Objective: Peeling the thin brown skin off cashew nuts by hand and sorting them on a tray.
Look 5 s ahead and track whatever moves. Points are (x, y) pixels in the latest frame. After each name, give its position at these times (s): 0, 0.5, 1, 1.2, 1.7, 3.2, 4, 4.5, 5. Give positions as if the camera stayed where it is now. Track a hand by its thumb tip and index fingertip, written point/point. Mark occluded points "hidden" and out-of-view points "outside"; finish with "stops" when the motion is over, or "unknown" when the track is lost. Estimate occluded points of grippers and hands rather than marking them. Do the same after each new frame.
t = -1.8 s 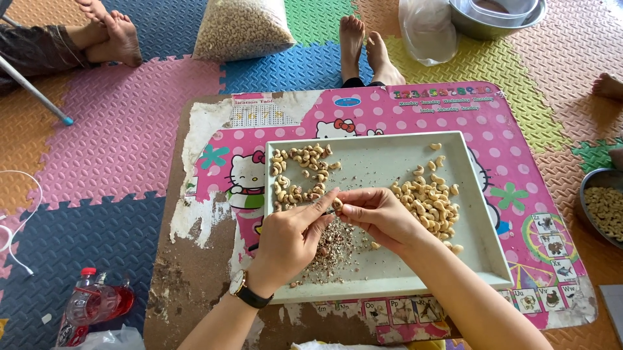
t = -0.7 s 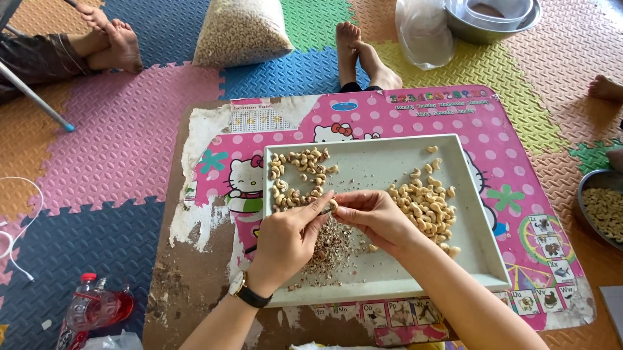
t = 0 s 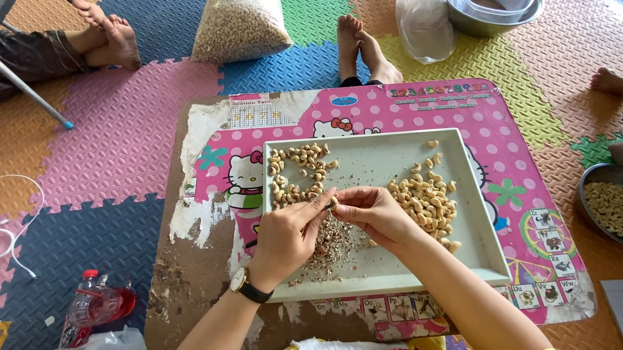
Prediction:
small black-handled knife: (292, 226) (291, 225) (286, 223) (288, 224) (291, 224) (303, 222) (304, 223) (291, 224) (288, 223)

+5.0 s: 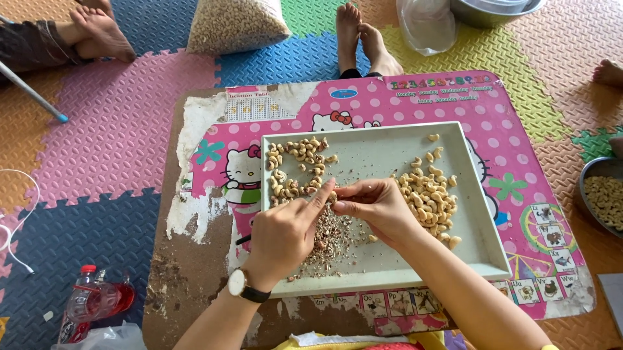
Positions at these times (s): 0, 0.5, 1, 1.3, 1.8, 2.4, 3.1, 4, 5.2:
small black-handled knife: (286, 220) (297, 222) (291, 224) (285, 220) (288, 220) (294, 222) (296, 220) (306, 217) (297, 223)
left hand: (319, 206)/(334, 181) (326, 211)/(338, 181) (320, 215)/(330, 183) (321, 213)/(333, 187) (323, 210)/(333, 189) (324, 207)/(335, 189) (314, 209)/(324, 189) (324, 211)/(330, 185) (321, 206)/(335, 191)

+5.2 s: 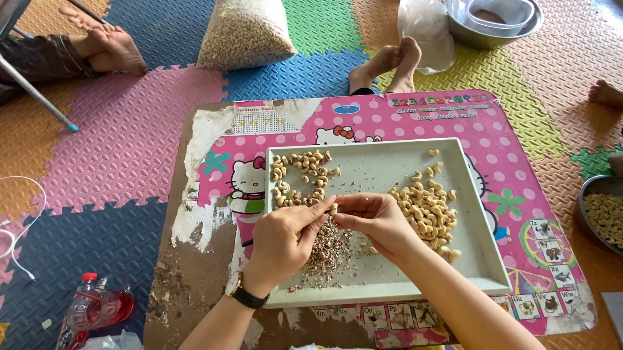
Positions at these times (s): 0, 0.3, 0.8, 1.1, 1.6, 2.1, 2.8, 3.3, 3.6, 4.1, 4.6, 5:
small black-handled knife: (300, 229) (288, 225) (288, 226) (287, 227) (294, 230) (278, 218) (271, 220) (304, 227) (301, 229) (296, 223) stops
left hand: (324, 213)/(338, 199) (320, 219)/(331, 203) (320, 220)/(331, 205) (317, 218)/(332, 203) (324, 213)/(338, 200) (303, 204)/(304, 178) (290, 197)/(303, 193) (324, 221)/(337, 190) (320, 221)/(338, 192) (315, 214)/(336, 195) (316, 217)/(336, 193) (317, 215)/(325, 208)
right hand: (340, 219)/(337, 201) (337, 221)/(337, 203) (337, 222)/(337, 205) (337, 224)/(336, 207) (341, 220)/(336, 205) (423, 208)/(425, 203) (318, 198)/(312, 195) (348, 213)/(340, 194) (347, 217)/(342, 195) (344, 218)/(341, 197) (345, 216)/(342, 196) (341, 214)/(335, 191)

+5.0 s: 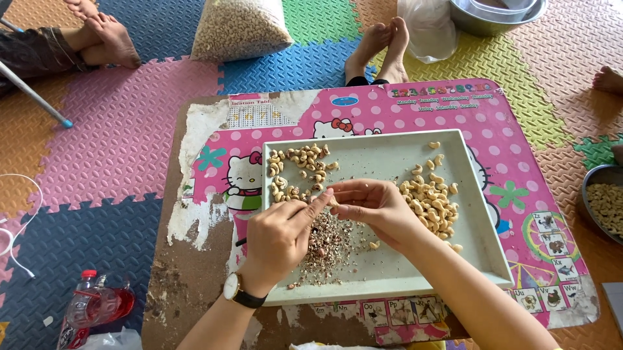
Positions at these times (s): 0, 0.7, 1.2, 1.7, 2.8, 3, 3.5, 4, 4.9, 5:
small black-handled knife: (287, 222) (291, 227) (264, 216) (258, 221) (283, 236) (293, 238) (301, 237) (277, 229) (252, 227) (256, 228)
left hand: (313, 212)/(321, 205) (314, 206)/(328, 185) (291, 199)/(294, 174) (286, 204)/(288, 180) (308, 223)/(317, 195) (317, 226)/(325, 195) (320, 226)/(340, 200) (304, 209)/(313, 189) (279, 210)/(285, 186) (281, 213)/(289, 188)
right hand: (338, 211)/(331, 188) (346, 199)/(335, 191) (425, 201)/(428, 191) (304, 194)/(305, 190) (352, 202)/(345, 194) (357, 210)/(347, 196) (349, 209)/(341, 201) (379, 199)/(375, 180) (289, 197)/(281, 194) (294, 197)/(277, 184)

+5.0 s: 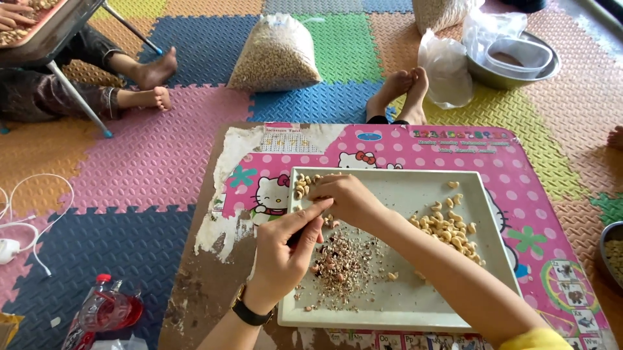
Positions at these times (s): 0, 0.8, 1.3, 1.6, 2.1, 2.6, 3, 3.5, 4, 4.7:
small black-handled knife: (296, 236) (334, 246) (326, 244) (324, 241) (337, 240) (292, 224) (286, 228) (293, 233) (325, 246) (320, 243)
cashew nut: hidden (368, 231) (368, 232) (367, 233) (371, 233) (450, 209) hidden hidden hidden hidden
cashew nut: hidden hidden hidden hidden hidden hidden hidden (334, 210) (366, 234) (368, 235)
left hand: (320, 225)/(330, 202) (355, 242)/(372, 213) (348, 246)/(373, 214) (349, 235)/(367, 217) (356, 242)/(366, 212) (318, 217)/(320, 193) (311, 210)/(321, 191) (320, 219)/(330, 196) (352, 241)/(369, 211) (348, 243)/(370, 215)
right hand: (323, 212)/(309, 198) (380, 235)/(370, 229) (379, 236)/(369, 230) (378, 237)/(366, 228) (375, 244)/(377, 227) (454, 222)/(453, 212) (307, 210)/(315, 210) (344, 215)/(333, 211) (376, 234)/(364, 228) (378, 234)/(367, 230)

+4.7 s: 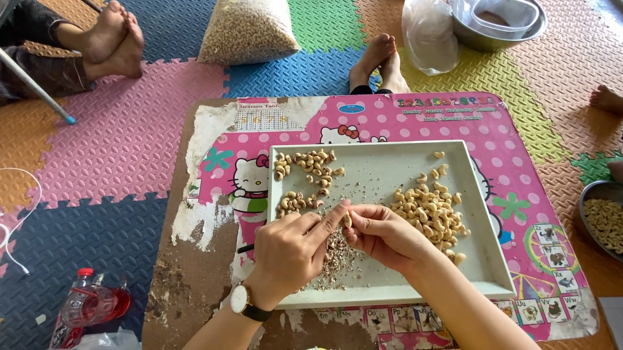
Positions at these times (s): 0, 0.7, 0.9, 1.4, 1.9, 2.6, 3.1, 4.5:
small black-handled knife: (294, 232) (295, 231) (296, 230) (298, 230) (278, 221) (271, 225) (297, 234) (296, 235)
cashew nut: (347, 220) (347, 220) (347, 220) (344, 212) (432, 208) hidden hidden hidden
cashew nut: (339, 171) (339, 171) (339, 171) (339, 171) (339, 171) (335, 171) (342, 214) (343, 218)
left hand: (324, 230)/(344, 199) (324, 223)/(344, 200) (323, 215)/(344, 199) (323, 215)/(327, 188) (306, 204)/(311, 180) (299, 207)/(305, 183) (321, 225)/(335, 195) (319, 230)/(346, 204)
right hand: (356, 217)/(345, 214) (355, 217)/(345, 215) (354, 218)/(346, 217) (352, 223)/(347, 204) (409, 203)/(404, 191) (337, 176)/(333, 174) (354, 223)/(343, 208) (353, 224)/(345, 210)

